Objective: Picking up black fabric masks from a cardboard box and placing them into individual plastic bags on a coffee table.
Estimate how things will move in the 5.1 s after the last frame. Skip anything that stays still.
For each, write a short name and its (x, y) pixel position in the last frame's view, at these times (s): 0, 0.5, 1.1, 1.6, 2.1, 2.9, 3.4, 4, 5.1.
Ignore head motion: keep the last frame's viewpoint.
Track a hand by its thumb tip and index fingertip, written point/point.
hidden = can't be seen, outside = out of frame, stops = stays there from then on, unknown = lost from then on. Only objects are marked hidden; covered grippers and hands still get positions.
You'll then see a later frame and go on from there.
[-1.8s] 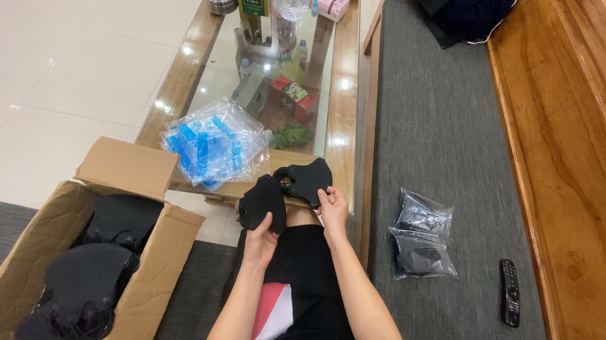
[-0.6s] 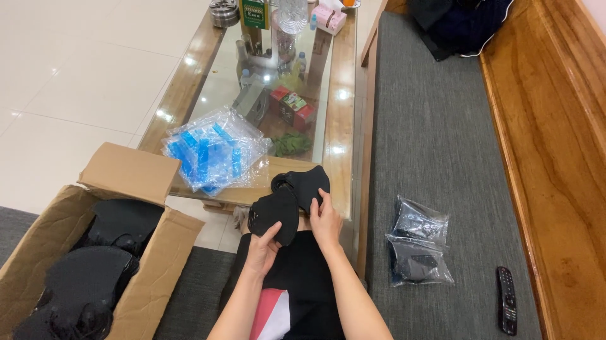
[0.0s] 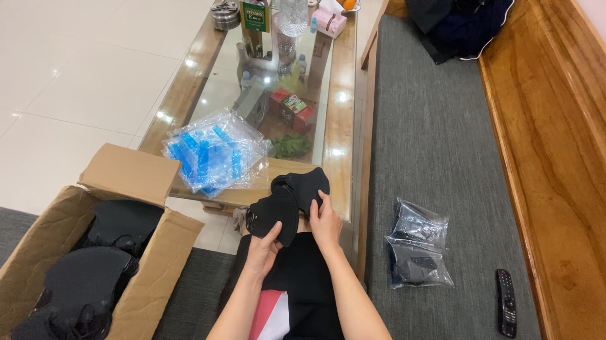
black fabric mask: hidden hidden hidden (275, 213) (276, 208) (310, 187) stops
right hand: (317, 202)/(320, 193) (317, 200)/(320, 193) (292, 204)/(293, 192) (286, 217)/(288, 214) (296, 214)/(296, 209) (323, 198)/(328, 194) (316, 202)/(322, 190) stops

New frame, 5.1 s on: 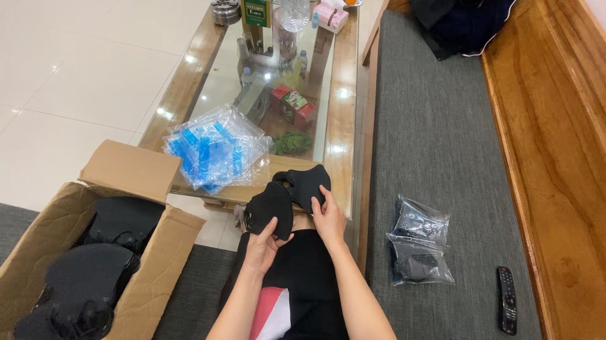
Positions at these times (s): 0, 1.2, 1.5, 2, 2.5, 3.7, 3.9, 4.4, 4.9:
stack of black fabric masks: (270, 211) (276, 220) (272, 218) (269, 215) (258, 207) (268, 213) (269, 214) (271, 216) (271, 211)
black fabric mask: hidden hidden (277, 215) (278, 207) (312, 183) (309, 195) stops
left hand: (275, 220)/(275, 211) (291, 226)/(285, 215) (285, 225)/(281, 216) (281, 220)/(277, 211) (266, 217)/(264, 209) (276, 224)/(273, 210) (275, 225)/(272, 212) (277, 227)/(269, 212) (281, 227)/(272, 212)
right hand: (315, 200)/(321, 189) (292, 202)/(290, 200) (288, 214)/(289, 208) (295, 213)/(292, 209) (323, 194)/(324, 191) (321, 199)/(320, 189) (320, 199)/(319, 189) (321, 200)/(321, 190) (293, 214)/(299, 201)

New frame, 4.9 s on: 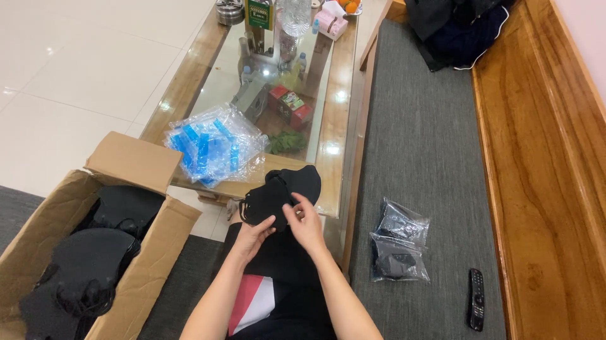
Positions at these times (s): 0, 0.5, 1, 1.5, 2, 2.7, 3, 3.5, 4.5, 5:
stack of black fabric masks: (267, 204) (267, 204) (267, 209) (259, 206) (261, 204) (266, 201) (276, 203) (279, 206) stops
black fabric mask: hidden hidden hidden (267, 199) (287, 180) (303, 181) stops
left hand: (276, 219)/(268, 205) (278, 218)/(269, 204) (280, 222)/(275, 211) (275, 217)/(268, 206) (271, 213)/(266, 205) (274, 216)/(270, 207) (280, 219)/(280, 210) (282, 222)/(284, 212) stops
right hand: (287, 207)/(293, 196) (285, 203)/(294, 182) (285, 195)/(283, 189) (281, 217)/(281, 212) (302, 195)/(302, 193) (310, 195)/(320, 183) (307, 197)/(312, 185) (306, 197)/(312, 185) (324, 238)/(327, 234) unknown

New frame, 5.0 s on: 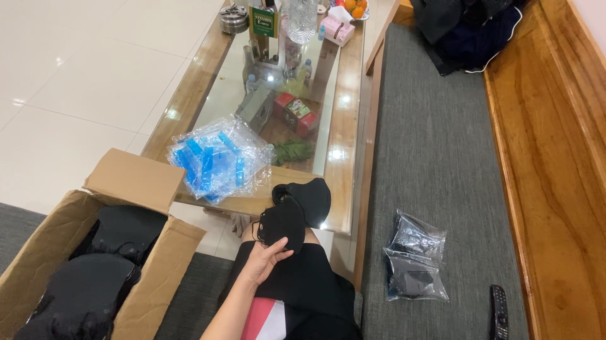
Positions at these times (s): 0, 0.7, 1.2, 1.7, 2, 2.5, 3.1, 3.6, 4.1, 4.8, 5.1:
stack of black fabric masks: (282, 225) (283, 226) (279, 230) (275, 228) (271, 223) (263, 215) (270, 218) (271, 221) stops
black fabric mask: hidden hidden hidden (275, 220) (274, 214) (303, 190) (304, 197) stops
left hand: (283, 242)/(285, 233) (284, 243)/(286, 233) (286, 245)/(288, 232) (282, 242)/(284, 232) (285, 238)/(280, 223) (272, 233)/(267, 231) (276, 240)/(274, 229) (271, 237)/(272, 232) (271, 237)/(271, 240) (273, 238)/(273, 244) (273, 238)/(272, 248)

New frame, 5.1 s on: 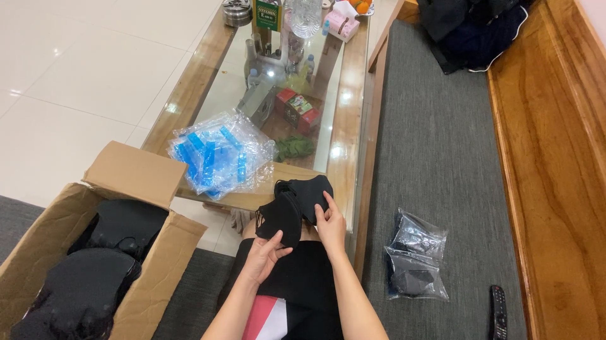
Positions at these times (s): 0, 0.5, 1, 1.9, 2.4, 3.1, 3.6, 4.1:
stack of black fabric masks: (279, 220) (283, 225) (283, 227) (279, 225) (275, 220) (267, 215) (278, 220) (279, 217)
black fabric mask: hidden hidden hidden (282, 219) (280, 211) (312, 195) stops
left hand: (278, 234)/(277, 244) (285, 238)/(288, 237) (288, 240)/(292, 233) (283, 237)/(288, 234) (282, 235)/(284, 229) (272, 232)/(274, 235) (282, 236)/(282, 234) (282, 235)/(282, 234)
right hand: (318, 207)/(325, 194) (306, 208)/(308, 194) (297, 214)/(297, 198) (293, 221)/(297, 211) (297, 228)/(296, 220) (322, 207)/(326, 204) (319, 210)/(324, 197) (319, 209)/(324, 197)

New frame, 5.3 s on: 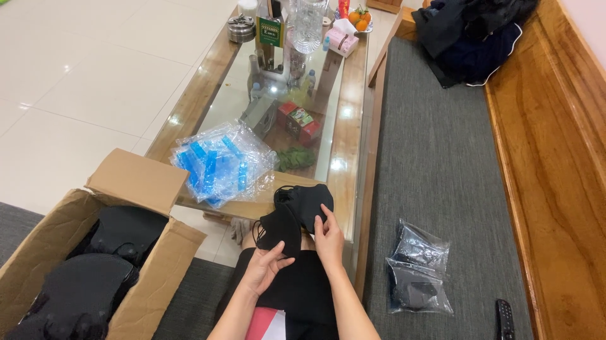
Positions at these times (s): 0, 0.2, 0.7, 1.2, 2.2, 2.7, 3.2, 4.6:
stack of black fabric masks: (280, 231) (280, 232) (286, 236) (284, 237) (277, 231) (269, 226) (277, 229) (284, 239)
black fabric mask: hidden hidden hidden hidden (289, 217) (312, 202) stops
right hand: (318, 219)/(322, 206) (321, 219)/(329, 205) (299, 228)/(304, 209) (298, 231)/(303, 224) (302, 234)/(304, 227) (320, 212)/(320, 214) (317, 216)/(326, 204) (315, 218)/(324, 206)

